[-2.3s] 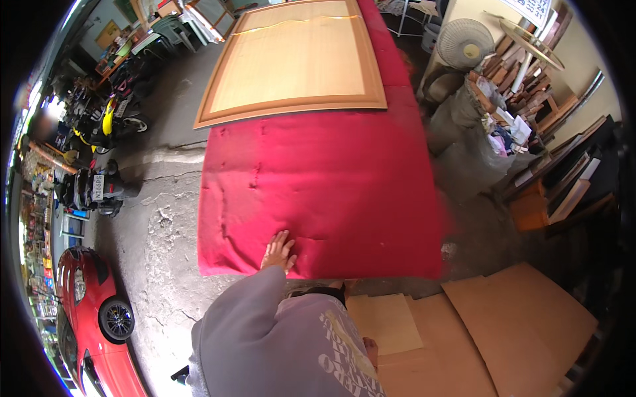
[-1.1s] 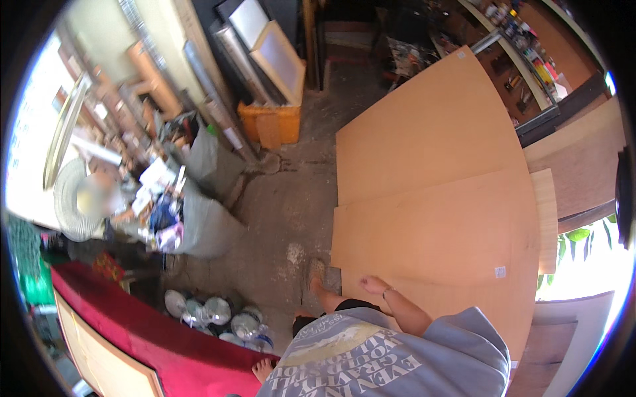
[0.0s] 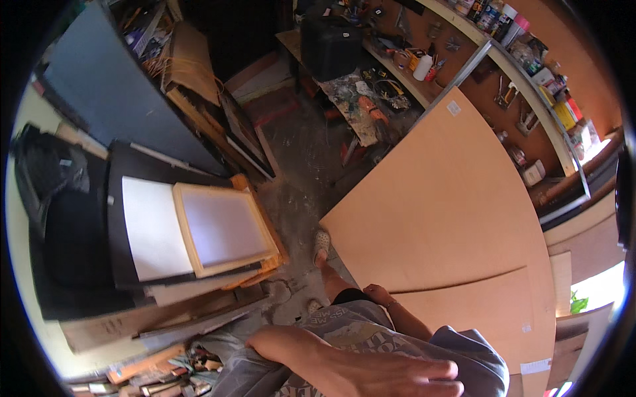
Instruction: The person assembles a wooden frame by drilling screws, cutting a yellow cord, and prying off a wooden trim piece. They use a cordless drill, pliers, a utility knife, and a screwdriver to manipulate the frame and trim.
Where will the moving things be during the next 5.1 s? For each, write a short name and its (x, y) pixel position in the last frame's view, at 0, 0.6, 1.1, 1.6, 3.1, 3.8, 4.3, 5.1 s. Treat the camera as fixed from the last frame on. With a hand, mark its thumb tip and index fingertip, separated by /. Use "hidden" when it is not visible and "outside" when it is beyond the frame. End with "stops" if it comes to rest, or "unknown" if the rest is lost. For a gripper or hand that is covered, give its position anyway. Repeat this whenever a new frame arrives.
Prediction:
black cordless drill: hidden (393, 44) (393, 44) (392, 39) (333, 127) (277, 223) (253, 210) (291, 323)
left hand: outside (273, 93)/(280, 97) (253, 78)/(255, 80) (273, 63)/(274, 68) (339, 25)/(338, 38) (367, 115)/(360, 122) (386, 171)/(376, 177) (385, 277)/(382, 269)
right hand: (362, 293)/(363, 292) (344, 189)/(345, 197) (356, 93)/(362, 93) (389, 48)/(390, 43) (323, 121)/(330, 134) (274, 213)/(269, 221) (259, 201)/(252, 203) (293, 313)/(285, 310)

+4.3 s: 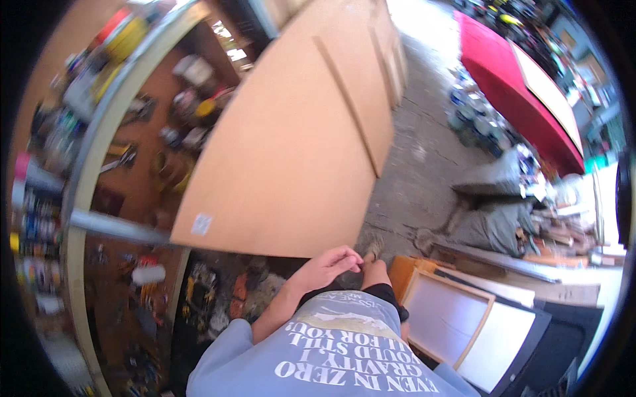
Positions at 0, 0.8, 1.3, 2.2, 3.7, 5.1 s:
black cordless drill: (402, 314) (457, 216) (464, 156) (456, 25) (486, 18) (544, 64)
left hand: (355, 260)/(361, 263) (381, 176)/(376, 183) (379, 138)/(377, 144) (390, 49)/(389, 53) (447, 15)/(445, 16) (545, 75)/(544, 75)
right hand: (392, 318)/(396, 319) (452, 221)/(452, 227) (462, 158)/(464, 165) (456, 25)/(457, 29) (483, 15)/(485, 19) (543, 60)/(543, 62)

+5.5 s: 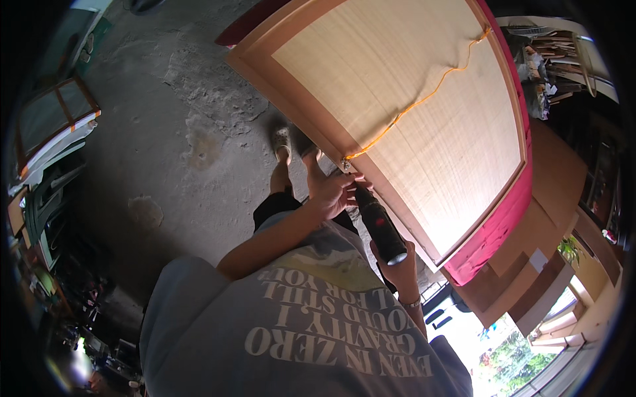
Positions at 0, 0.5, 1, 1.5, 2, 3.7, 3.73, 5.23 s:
black cordless drill: (381, 226) (377, 223) (375, 221) (376, 213) (376, 216) (372, 214) stops
left hand: (353, 173)/(363, 177) (354, 174)/(359, 177) (352, 173)/(358, 176) (348, 177)/(347, 166) (344, 176)/(348, 169) (346, 170)/(352, 177) (346, 170)/(352, 177) (336, 169)/(335, 166)
right hand: (372, 247)/(385, 233) (373, 246)/(382, 225) (374, 240)/(381, 227) (377, 233)/(386, 219) (375, 235)/(386, 224) (374, 234)/(381, 221) (374, 234)/(381, 220) (369, 229)/(380, 219)

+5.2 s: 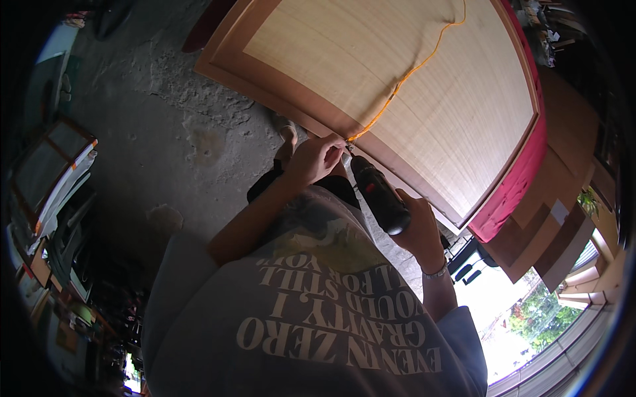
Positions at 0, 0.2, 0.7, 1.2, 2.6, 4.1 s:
black cordless drill: (380, 196) (380, 195) (380, 195) (378, 195) (257, 34) outside
left hand: (340, 152)/(338, 149) (344, 149)/(346, 145) (344, 150)/(347, 146) (343, 150)/(351, 138) (113, 88)/(121, 63) outside
right hand: (382, 215)/(392, 202) (382, 214)/(392, 201) (380, 214)/(392, 202) (387, 217)/(395, 203) (235, 58)/(260, 60) outside

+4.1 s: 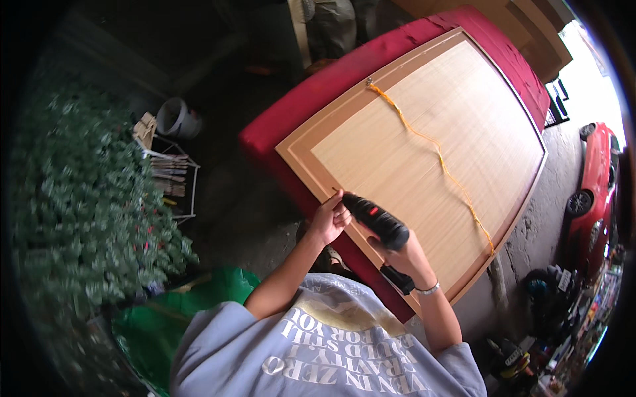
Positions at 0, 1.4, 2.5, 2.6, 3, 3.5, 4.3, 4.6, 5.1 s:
black cordless drill: (378, 222) (411, 91) (398, 70) (397, 70) (383, 62) (376, 64) (363, 54) (387, 49) (382, 50)
left hand: (337, 189)/(351, 194) (377, 90)/(387, 93) (371, 89)/(373, 87) (371, 87)/(374, 86) (366, 96)/(367, 94) (359, 91)/(360, 90) (362, 92)/(362, 93) stops
right hand: (370, 241)/(376, 235) (407, 102)/(411, 102) (401, 77)/(403, 74) (401, 77)/(403, 74) (386, 78)/(394, 83) (371, 76)/(369, 78) (367, 78)/(370, 82) (387, 69)/(396, 72) (387, 67)/(395, 73)

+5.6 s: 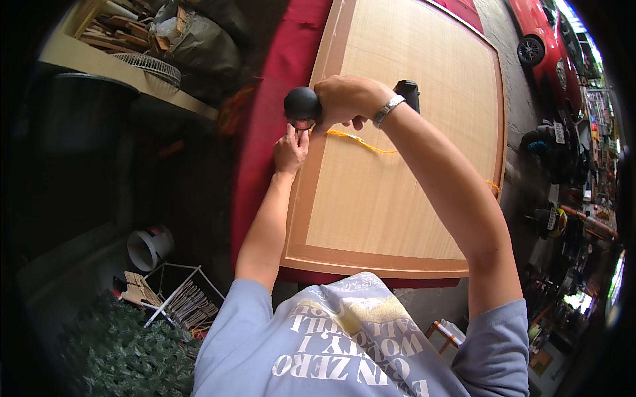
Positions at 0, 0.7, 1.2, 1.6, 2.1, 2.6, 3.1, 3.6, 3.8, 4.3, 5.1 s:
black cordless drill: (303, 106) (307, 105) (306, 108) (306, 108) (325, 121) (408, 239) (463, 308) (452, 313) (459, 306) (473, 289) (506, 181)
left hand: (307, 132)/(296, 126) (302, 136)/(299, 130) (310, 132)/(299, 129) (309, 132)/(299, 127) (305, 135)/(296, 127) (303, 130)/(298, 125) (392, 229)/(389, 228) (430, 240)/(424, 242) (426, 241)/(421, 244) (425, 236)/(420, 243) (475, 166)/(473, 171)
right hand: (318, 137)/(331, 117) (335, 127)/(336, 115) (336, 127)/(338, 119) (336, 128)/(337, 117) (344, 123)/(339, 116) (422, 246)/(421, 226) (457, 310)/(464, 308) (446, 317)/(448, 317) (454, 310)/(456, 310) (467, 293)/(468, 296) (504, 187)/(503, 188)

